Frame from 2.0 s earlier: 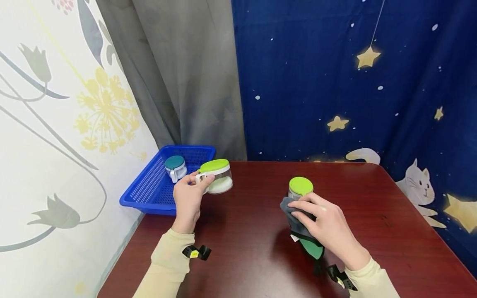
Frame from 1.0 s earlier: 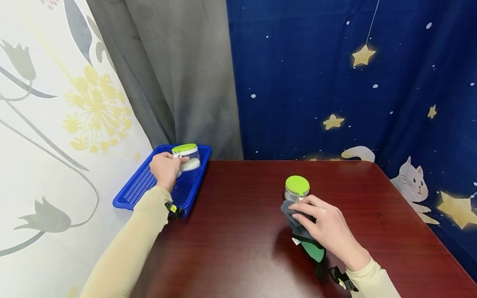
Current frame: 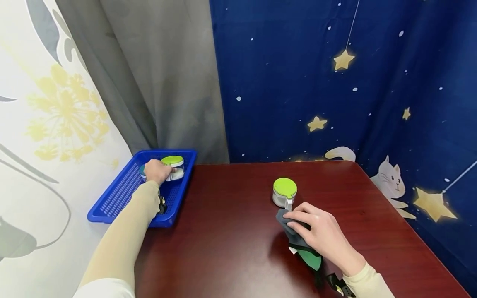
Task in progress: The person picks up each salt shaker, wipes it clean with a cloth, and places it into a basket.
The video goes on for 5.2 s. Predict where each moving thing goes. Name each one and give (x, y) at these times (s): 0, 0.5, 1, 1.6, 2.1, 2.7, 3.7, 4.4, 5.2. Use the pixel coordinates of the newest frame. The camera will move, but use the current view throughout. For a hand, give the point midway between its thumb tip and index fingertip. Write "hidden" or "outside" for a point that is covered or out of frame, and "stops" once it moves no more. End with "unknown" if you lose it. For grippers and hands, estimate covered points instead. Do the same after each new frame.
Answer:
glass salt shaker with green lid: (284, 193) (284, 193) (284, 193) (284, 193) (284, 193) (284, 193) (284, 193) (286, 195) (283, 203)
gray and green cloth: (299, 238) (300, 240) (300, 241) (300, 237) (301, 228) (309, 228) (321, 233) (319, 236) (295, 225)
left hand: (166, 171) (169, 177) (168, 178) (160, 171) (181, 162) (253, 185) (285, 206) (279, 206) (273, 213)
right hand: (283, 223) (284, 225) (284, 226) (286, 221) (297, 215) (310, 212) (321, 215) (319, 217) (294, 206)

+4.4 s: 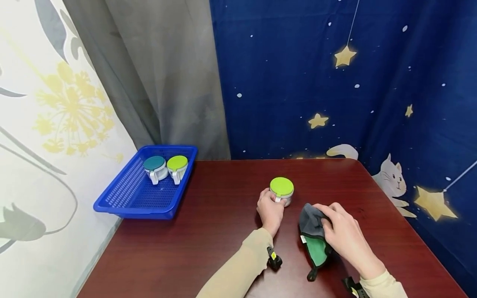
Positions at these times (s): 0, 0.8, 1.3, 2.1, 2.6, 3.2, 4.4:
glass salt shaker with green lid: (282, 191) (276, 198) (262, 198) (246, 194) (243, 193) (248, 204) (251, 203)
gray and green cloth: (314, 232) (290, 220) (275, 217) (264, 229) (260, 231) (270, 209) (273, 223)
left hand: (277, 202) (269, 209) (255, 210) (240, 209) (238, 208) (243, 217) (244, 217)
right hand: (315, 214) (289, 201) (268, 208) (259, 219) (258, 217) (268, 201) (273, 208)

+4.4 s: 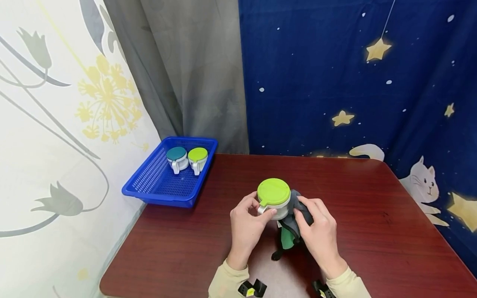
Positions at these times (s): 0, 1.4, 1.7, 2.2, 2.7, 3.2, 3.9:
gray and green cloth: (292, 220) (293, 205) (294, 208) (293, 225) (291, 225) (292, 225) (295, 210)

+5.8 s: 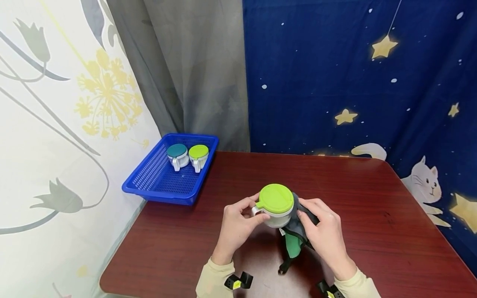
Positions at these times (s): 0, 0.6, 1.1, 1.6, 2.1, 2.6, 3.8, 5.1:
glass salt shaker with green lid: (276, 205) (282, 208) (282, 211) (279, 208) (279, 209) (285, 213) (288, 223) (288, 226)
gray and green cloth: (295, 228) (304, 212) (304, 217) (301, 227) (299, 229) (306, 205) (305, 209) (307, 218)
left hand: (260, 216) (265, 220) (263, 222) (260, 218) (259, 220) (265, 227) (267, 229) (267, 231)
right hand: (294, 206) (302, 196) (299, 201) (296, 203) (295, 203) (304, 191) (299, 200) (296, 207)

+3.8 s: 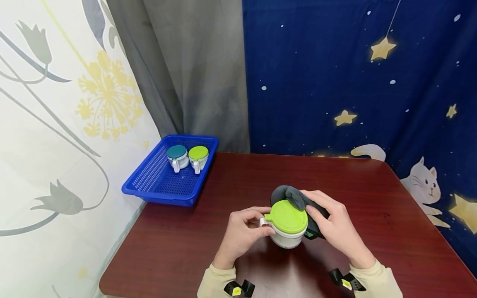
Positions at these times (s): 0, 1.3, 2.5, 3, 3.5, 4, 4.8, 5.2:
glass salt shaker with green lid: (288, 223) (289, 227) (294, 230) (292, 234) (291, 232) (296, 240) (297, 245) (290, 234)
gray and green cloth: (306, 209) (307, 218) (299, 201) (311, 246) (308, 246) (288, 211) (288, 215) (309, 224)
left hand: (267, 230) (267, 232) (270, 234) (268, 236) (267, 235) (271, 240) (271, 243) (266, 234)
right hand: (299, 201) (296, 208) (304, 203) (289, 220) (290, 219) (291, 215) (291, 220) (292, 214)

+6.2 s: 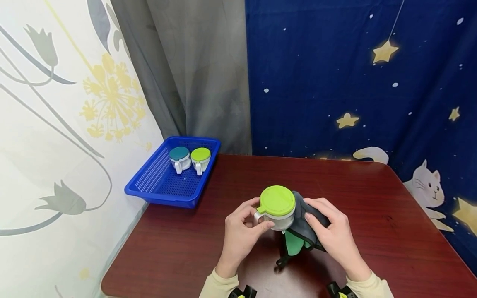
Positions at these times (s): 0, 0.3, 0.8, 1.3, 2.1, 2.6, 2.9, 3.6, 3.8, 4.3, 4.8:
glass salt shaker with green lid: (277, 208) (276, 208) (277, 211) (275, 213) (280, 216) (283, 216) (283, 217) (281, 224) (281, 223) (284, 220) (286, 220)
gray and green cloth: (301, 225) (302, 223) (300, 203) (292, 202) (301, 207) (304, 206) (299, 204) (293, 205) (293, 205) (298, 205) (305, 210)
left hand: (262, 223) (262, 222) (266, 226) (267, 226) (268, 229) (271, 230) (271, 230) (272, 233) stops
right hand: (300, 209) (300, 207) (299, 209) (283, 216) (295, 210) (299, 208) (293, 212) (284, 220) (285, 219) (293, 213) (300, 209)

